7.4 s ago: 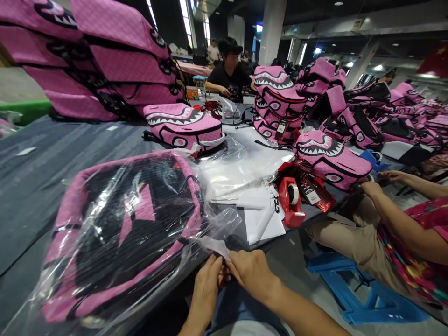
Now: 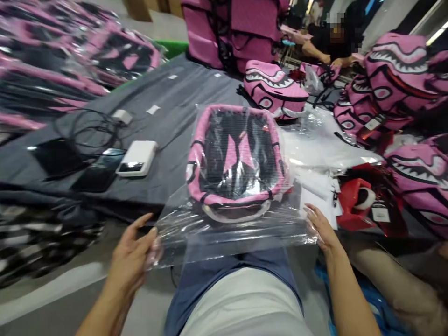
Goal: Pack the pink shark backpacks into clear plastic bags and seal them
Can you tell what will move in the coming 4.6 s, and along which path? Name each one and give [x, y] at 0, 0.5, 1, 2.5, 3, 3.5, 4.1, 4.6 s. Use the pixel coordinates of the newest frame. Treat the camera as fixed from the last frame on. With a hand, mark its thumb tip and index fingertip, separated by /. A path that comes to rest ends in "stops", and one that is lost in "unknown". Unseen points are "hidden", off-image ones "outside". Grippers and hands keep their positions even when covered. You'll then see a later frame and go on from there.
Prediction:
left hand: [166, 229]/[160, 221] [165, 235]/[158, 239] unknown
right hand: [308, 213]/[308, 213] [310, 216]/[314, 221] [312, 194]/[306, 198] [382, 220]/[377, 225] [374, 216]/[370, 224] [334, 215]/[332, 227] [256, 203]/[261, 201] [263, 192]/[264, 176]

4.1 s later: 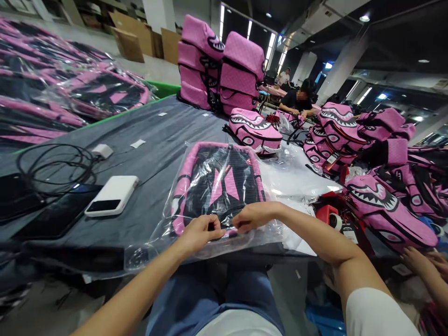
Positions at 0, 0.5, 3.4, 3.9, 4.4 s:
right hand: [240, 236]/[244, 234] [245, 223]/[246, 208] [344, 252]/[342, 262] [321, 254]/[310, 260] [210, 224]/[224, 224]

